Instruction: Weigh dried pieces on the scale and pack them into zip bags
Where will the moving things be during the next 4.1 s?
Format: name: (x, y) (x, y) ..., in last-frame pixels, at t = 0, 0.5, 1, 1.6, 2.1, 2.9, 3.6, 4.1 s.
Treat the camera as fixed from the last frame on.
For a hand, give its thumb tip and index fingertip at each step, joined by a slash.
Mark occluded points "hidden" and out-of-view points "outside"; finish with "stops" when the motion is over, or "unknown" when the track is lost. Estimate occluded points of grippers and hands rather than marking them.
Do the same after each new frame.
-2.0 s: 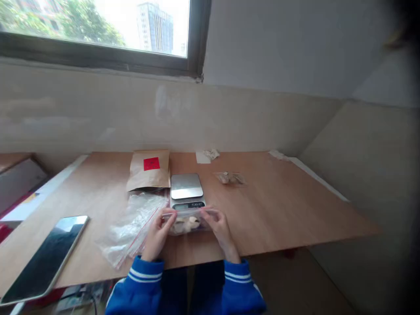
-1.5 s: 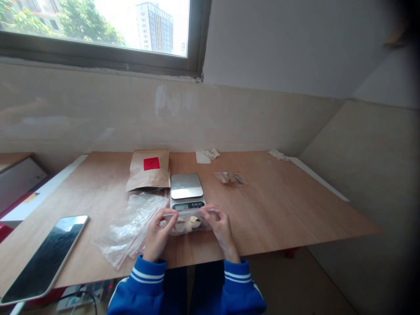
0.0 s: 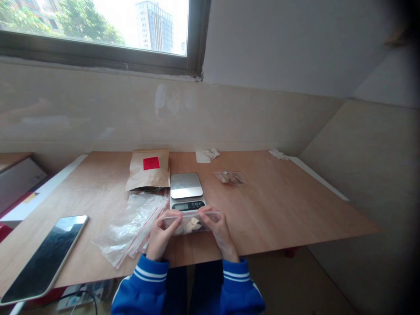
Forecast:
zip bag of pale dried pieces: (190, 224) (190, 226) (190, 225) (190, 225) (190, 224) (191, 226) (197, 228) (204, 228)
left hand: (180, 218)/(181, 218) (183, 221)/(185, 221) (184, 219)/(185, 219) (186, 221)/(187, 220) (187, 219)/(186, 219) (187, 219)/(187, 219) (190, 227)/(191, 225) (174, 212)/(190, 213)
right hand: (201, 214)/(199, 216) (196, 219)/(192, 219) (197, 216)/(196, 219) (194, 220)/(191, 218) (193, 218)/(193, 218) (193, 217)/(192, 219) (221, 206)/(199, 218) (234, 202)/(218, 216)

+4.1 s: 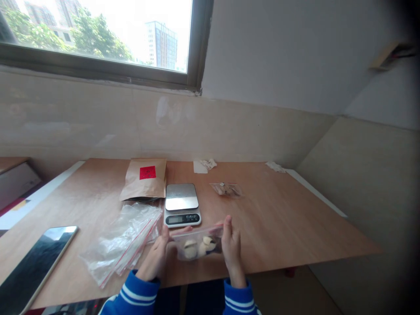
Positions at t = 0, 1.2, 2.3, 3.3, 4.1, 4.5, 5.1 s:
zip bag of pale dried pieces: (198, 244) (233, 209) stops
handful of brown dried pieces: hidden hidden hidden (142, 211) (182, 195) (177, 198) (176, 200)
left hand: (168, 227)/(184, 227) (126, 194)/(127, 190) (131, 198)/(132, 194) (128, 197)/(129, 193) (123, 195)/(122, 192) stops
right hand: (230, 217)/(213, 231) (188, 211)/(182, 198) (143, 200)/(140, 189) (150, 215)/(137, 209) (187, 200)/(178, 194) (176, 205)/(172, 199) (183, 202)/(178, 192)

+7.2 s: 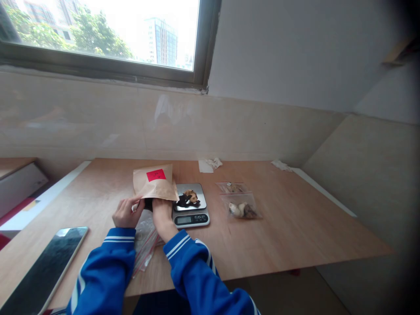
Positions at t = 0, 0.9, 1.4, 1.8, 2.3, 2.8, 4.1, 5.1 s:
dark curled dried piece: hidden (163, 219) (205, 191) (199, 191) stops
small brown dried piece: hidden (165, 210) (206, 185) (202, 185) (208, 186) hidden (207, 194) (209, 196)
left hand: (141, 201)/(141, 198) (140, 198)/(140, 196) (140, 198)/(139, 196) (140, 199)/(140, 196) (140, 199)/(140, 197) (141, 200)/(140, 198) (125, 203)/(132, 197) (167, 230)/(166, 215)

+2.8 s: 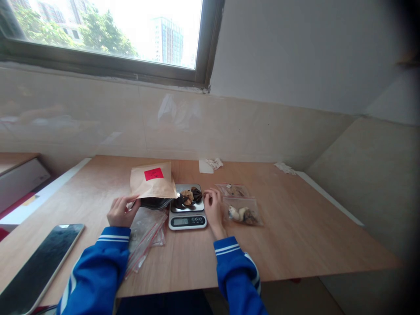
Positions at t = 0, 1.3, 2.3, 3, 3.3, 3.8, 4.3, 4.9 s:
clear zip bag with red seal: hidden (144, 229) (151, 228) (160, 219) (161, 210) (160, 214) stops
dark curled dried piece: (197, 195) (197, 195) (197, 195) (197, 195) (197, 195) (198, 187) (168, 213) (161, 218)
left hand: (138, 199)/(137, 197) (121, 202)/(129, 196) (161, 232)/(161, 216) (156, 206)/(154, 205) (155, 199)/(155, 206) (150, 205)/(153, 205) (147, 208)/(154, 206) (147, 208)/(153, 205)
right hand: (208, 197)/(204, 193) (211, 195)/(205, 191) (164, 225)/(163, 225) (199, 202)/(192, 199) (198, 198)/(195, 189) (201, 196)/(200, 190) (171, 224)/(164, 208) (182, 204)/(181, 192)

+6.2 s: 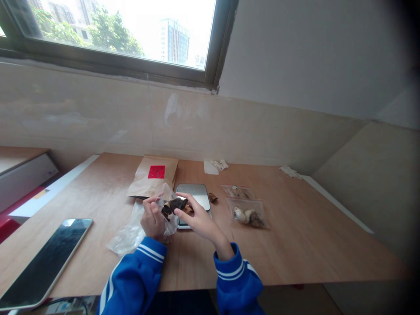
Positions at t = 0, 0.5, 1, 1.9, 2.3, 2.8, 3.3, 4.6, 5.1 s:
clear zip bag with red seal: (166, 211) (164, 209) (163, 210) (162, 208) (168, 207) (185, 211) (189, 213) (196, 221) (195, 222)
handful of brown dried pieces: (179, 206) (170, 201) (167, 204) (163, 207) (169, 206) (190, 213) (190, 213) (197, 221) (197, 221)
left hand: (153, 203)/(158, 199) (156, 205)/(158, 204) (149, 203)/(151, 201) (142, 205)/(145, 203) (148, 209)/(150, 206) (162, 204)/(168, 201) (164, 208)/(167, 209) (175, 209)/(180, 206) (174, 211)/(174, 210)
right hand: (177, 212)/(176, 195) (165, 206)/(168, 195) (166, 207)/(170, 196) (171, 220)/(180, 202) (179, 219)/(183, 202) (206, 206)/(198, 199) (217, 205)/(207, 199) (224, 212)/(217, 216) (223, 213)/(217, 217)

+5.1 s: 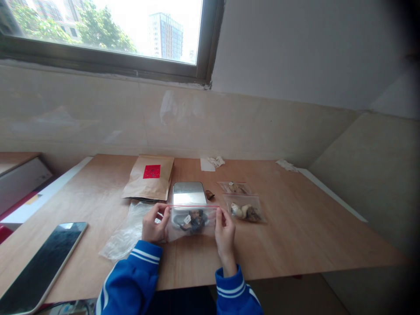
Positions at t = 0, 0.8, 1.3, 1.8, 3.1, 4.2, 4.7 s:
handful of brown dried pieces: (194, 220) (194, 223) (191, 223) (190, 222) (189, 227) (192, 223) (191, 223)
right hand: (219, 211)/(213, 214) (221, 211)/(215, 216) (212, 213)/(210, 211) (211, 213)/(210, 211) (208, 214)/(204, 212) (209, 214)/(208, 213) (210, 214)/(208, 212)

